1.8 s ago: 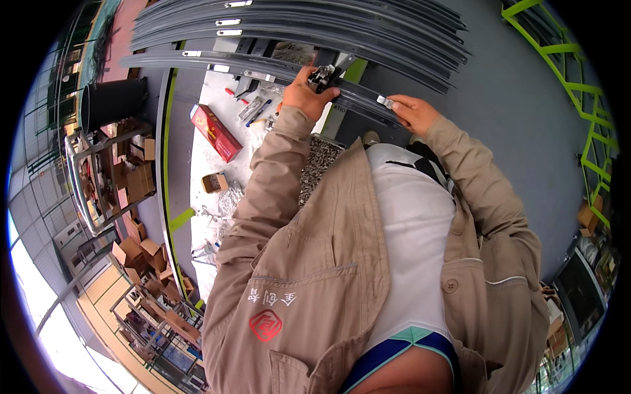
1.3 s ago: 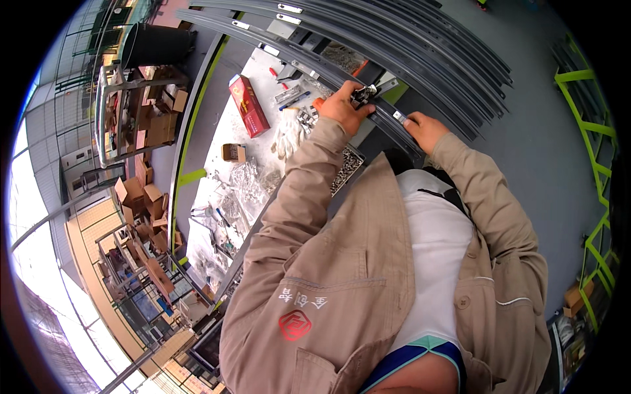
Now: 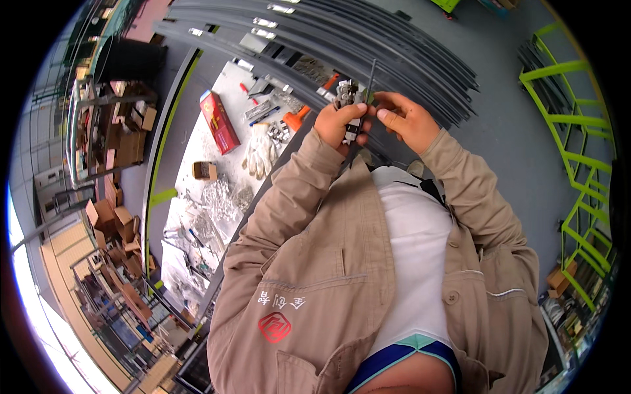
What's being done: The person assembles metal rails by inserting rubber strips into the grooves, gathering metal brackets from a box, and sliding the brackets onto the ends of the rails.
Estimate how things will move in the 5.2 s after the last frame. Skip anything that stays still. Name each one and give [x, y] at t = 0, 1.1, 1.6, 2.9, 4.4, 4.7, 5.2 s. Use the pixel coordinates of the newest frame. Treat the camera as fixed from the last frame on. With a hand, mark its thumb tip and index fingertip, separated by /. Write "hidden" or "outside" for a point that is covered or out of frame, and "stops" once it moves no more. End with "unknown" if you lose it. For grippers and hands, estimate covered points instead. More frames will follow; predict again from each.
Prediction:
bunch of metal brackets with black flat bar: [350, 100] [413, 124] [392, 81] [392, 86] [397, 97] [424, 125] [439, 141]
silver metal bracket: hidden [437, 129] [477, 133] [427, 134] hidden hidden [401, 108]
long gray metal rail: [315, 52] [315, 52] [315, 52] [317, 57] [326, 60] stops
left hand: [362, 104]/[366, 103] [421, 126]/[423, 126] [408, 87]/[405, 88] [393, 101]/[382, 79] [402, 110]/[394, 102] [430, 131]/[430, 133] [443, 139]/[448, 149]
right hand: [378, 114]/[376, 100] [442, 142]/[442, 139] [473, 145]/[464, 144] [433, 141]/[432, 141] [440, 144]/[440, 141] [446, 132]/[437, 123] [456, 142]/[448, 125]

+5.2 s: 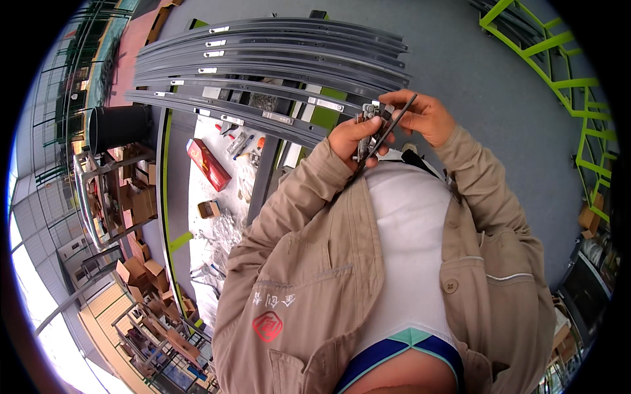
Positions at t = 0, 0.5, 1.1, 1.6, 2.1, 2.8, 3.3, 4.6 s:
bunch of metal brackets with black flat bar: [376, 120] [359, 119] [358, 72] [357, 73] [356, 73] [357, 72] [358, 73] [389, 89]
silver metal bracket: hidden [415, 116] [396, 104] [397, 103] [403, 106] [408, 106] [395, 103] hidden
left hand: [377, 116]/[390, 124] [359, 112]/[368, 124] [355, 83]/[346, 68] [357, 84]/[347, 68] [357, 84]/[346, 68] [357, 84]/[347, 68] [358, 83]/[347, 68] [390, 103]/[377, 87]
right hand: [394, 114]/[382, 100] [424, 103]/[424, 107] [409, 105]/[409, 111] [411, 104]/[412, 110] [416, 107]/[416, 113] [420, 106]/[420, 113] [408, 105]/[408, 110] [400, 103]/[405, 100]

